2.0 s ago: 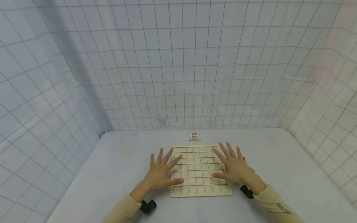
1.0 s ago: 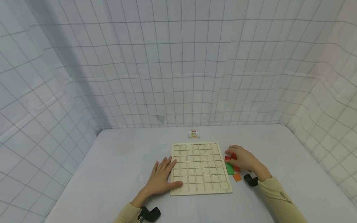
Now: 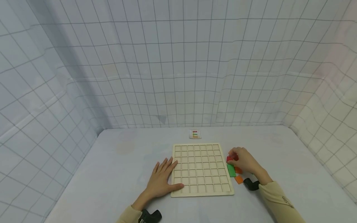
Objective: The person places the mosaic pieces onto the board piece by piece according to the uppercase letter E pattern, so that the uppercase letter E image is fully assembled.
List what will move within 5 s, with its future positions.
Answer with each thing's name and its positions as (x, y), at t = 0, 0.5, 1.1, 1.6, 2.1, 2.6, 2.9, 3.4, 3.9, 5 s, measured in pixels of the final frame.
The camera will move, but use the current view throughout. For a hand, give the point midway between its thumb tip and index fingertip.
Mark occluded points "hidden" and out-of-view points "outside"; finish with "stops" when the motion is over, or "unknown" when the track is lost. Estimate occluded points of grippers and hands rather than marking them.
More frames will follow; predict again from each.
red square tile: (229, 159) (228, 158) (209, 156) (194, 153) (191, 153) stops
right hand: (222, 160) (223, 158) (203, 156) (190, 152) (186, 151) (186, 152) (186, 153) (187, 153) (203, 159) (233, 159)

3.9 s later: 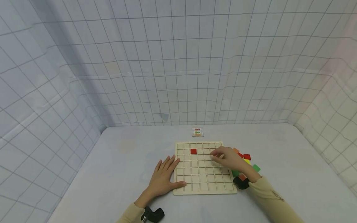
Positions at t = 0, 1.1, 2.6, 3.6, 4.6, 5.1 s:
red square tile: (240, 155) (240, 155) (230, 156) (201, 151) stops
right hand: (205, 157) (236, 157) (225, 156) (197, 150) stops

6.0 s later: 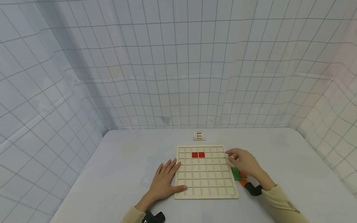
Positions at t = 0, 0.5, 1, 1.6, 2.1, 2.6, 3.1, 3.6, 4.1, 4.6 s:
red square tile: hidden hidden hidden (245, 161) (244, 160) (244, 159) (225, 160) (211, 156) (209, 154) (208, 154)
right hand: (221, 156) (240, 157) (242, 161) (238, 162) (239, 162) (238, 160) (220, 158) (206, 155) (204, 152) (203, 153)

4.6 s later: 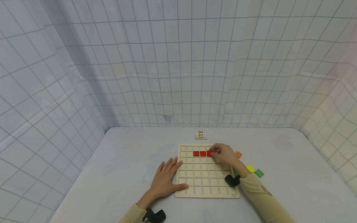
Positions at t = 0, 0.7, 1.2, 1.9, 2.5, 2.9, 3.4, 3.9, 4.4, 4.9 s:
yellow square tile: hidden hidden hidden hidden (243, 167) (243, 167) (243, 165) (242, 165) (237, 160) (211, 156)
right hand: (204, 152) (204, 153) (205, 154) (230, 164) (235, 169) (236, 166) (236, 167) (236, 166) (230, 160) (205, 158)

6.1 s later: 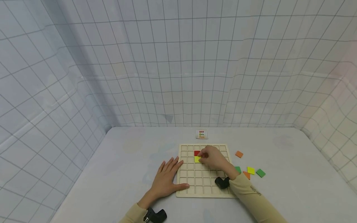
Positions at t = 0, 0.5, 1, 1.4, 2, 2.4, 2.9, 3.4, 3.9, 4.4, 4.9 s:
green square tile: (238, 168) (238, 168) (238, 168) (238, 168) (238, 168) (237, 170) (239, 170) (240, 165) (223, 161) (203, 164) (198, 165)
right hand: (193, 159) (194, 159) (198, 163) (216, 161) (229, 168) (230, 170) (232, 170) (232, 166) (217, 162) (199, 164) (194, 165)

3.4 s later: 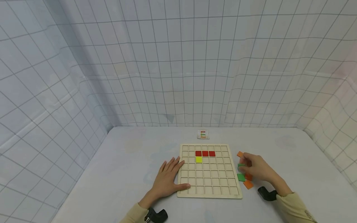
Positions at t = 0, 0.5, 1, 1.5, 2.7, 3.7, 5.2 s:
green square tile: (242, 165) (225, 161) (205, 164) (200, 165) stops
green square tile: (242, 177) (242, 177) (242, 177) (242, 177) hidden (241, 176) (233, 166)
right hand: (234, 167) (218, 162) (201, 164) (195, 165) (197, 171) (233, 176) (226, 166)

